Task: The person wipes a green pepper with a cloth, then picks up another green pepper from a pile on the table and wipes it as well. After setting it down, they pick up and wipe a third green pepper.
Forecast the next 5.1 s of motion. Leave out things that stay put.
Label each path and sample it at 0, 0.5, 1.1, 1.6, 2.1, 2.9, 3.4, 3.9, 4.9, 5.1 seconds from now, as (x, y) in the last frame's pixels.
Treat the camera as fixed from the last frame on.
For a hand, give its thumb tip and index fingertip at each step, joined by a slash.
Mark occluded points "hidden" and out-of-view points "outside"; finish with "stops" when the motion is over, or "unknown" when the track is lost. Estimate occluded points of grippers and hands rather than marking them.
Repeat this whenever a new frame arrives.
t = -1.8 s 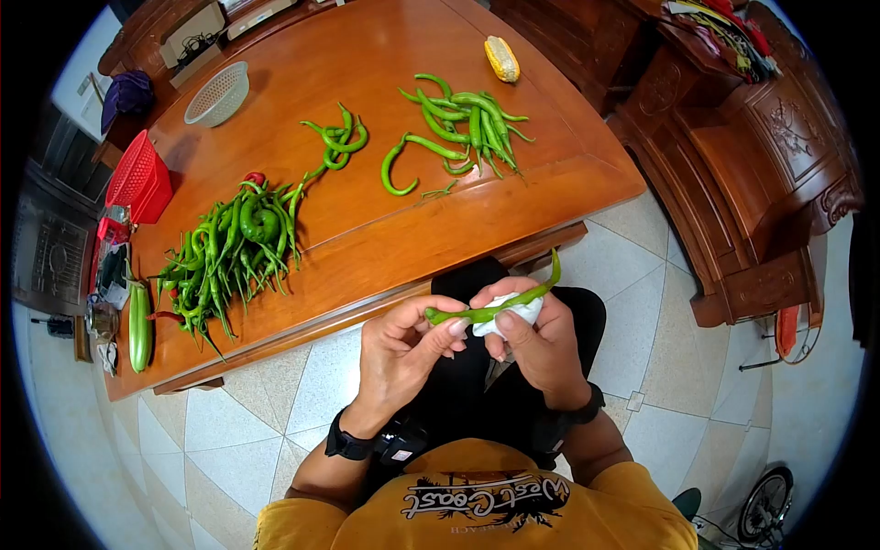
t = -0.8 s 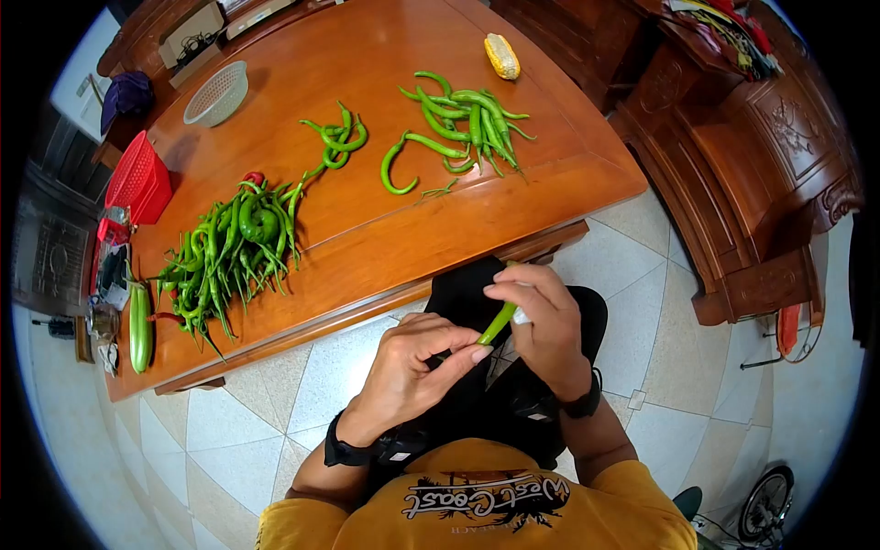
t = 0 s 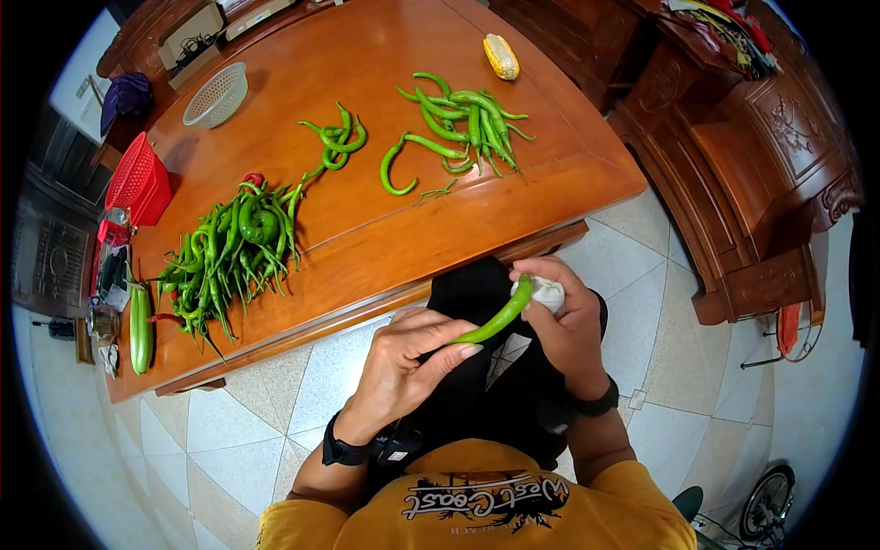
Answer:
long green pepper: (500, 319) (509, 322) (445, 278) (202, 219) (233, 222) stops
white cloth: (545, 294) (535, 309) (487, 289) (412, 209) (412, 213) (527, 283) (526, 306) (526, 321) (531, 333) (515, 349)
hook-shaped green pepper: (384, 170) (384, 170) (384, 170) (384, 170) (391, 187) (458, 289) (488, 310) (489, 315) stops
left hand: (476, 355)/(476, 329) (479, 358)/(477, 335) (416, 322)/(413, 298) (201, 244)/(191, 245) (220, 254)/(207, 241) (464, 300)/(468, 275) (495, 323)/(503, 291) stops
right hand: (518, 308)/(516, 267) (533, 328)/(505, 281) (475, 308)/(460, 271) (411, 216)/(394, 181) (411, 221)/(397, 194) (502, 282)/(505, 245) (504, 314)/(526, 286) (513, 327)/(522, 303) (522, 348)/(525, 320) (510, 368)/(510, 338)

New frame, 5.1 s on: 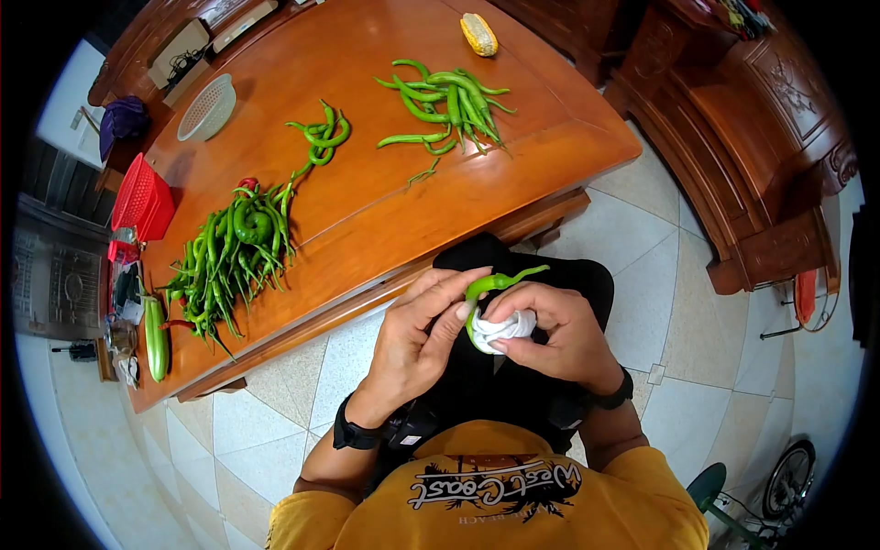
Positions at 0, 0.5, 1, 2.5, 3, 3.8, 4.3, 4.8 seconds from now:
white cloth: (502, 327) (507, 305) (519, 294) (513, 299) (507, 307) (492, 332) (510, 313) (527, 307)
hook-shaped green pepper: (472, 298) (476, 300) (482, 302) (485, 310) (483, 304) (462, 295) (442, 289) (453, 295)
left hand: (473, 307)/(487, 268) (475, 313)/(488, 280) (478, 320)/(494, 290) (485, 331)/(486, 300) (479, 326)/(483, 292) (468, 311)/(474, 284) (438, 282)/(449, 261) (439, 287)/(460, 268)
right hand: (499, 347)/(494, 315) (492, 321)/(503, 294) (505, 303)/(523, 278) (499, 308)/(507, 287) (491, 318)/(501, 296) (476, 341)/(482, 322) (491, 322)/(502, 304) (502, 313)/(523, 298)

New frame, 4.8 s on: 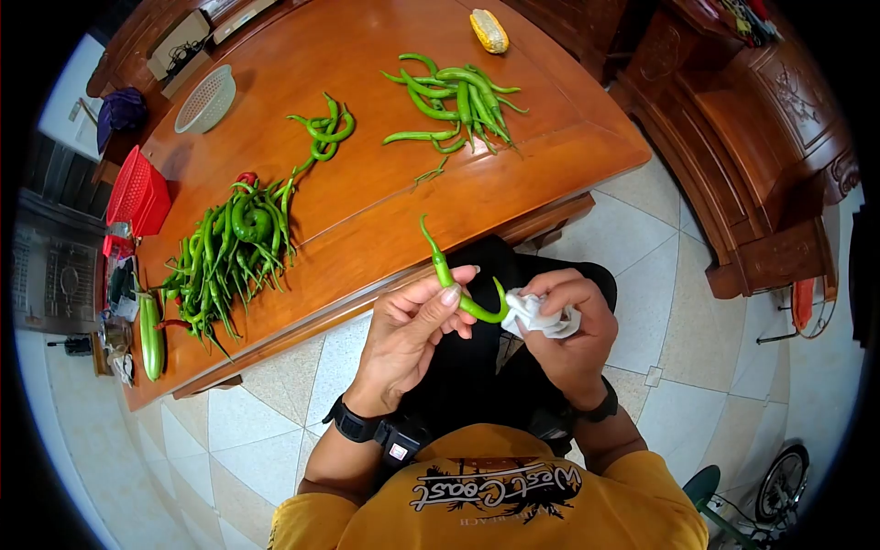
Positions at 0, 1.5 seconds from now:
white cloth: (540, 316) (509, 330)
hook-shaped green pepper: (463, 301) (477, 317)
left hand: (451, 294)/(471, 274) (476, 313)/(489, 280)
right hand: (514, 321)/(538, 307) (496, 338)/(509, 321)

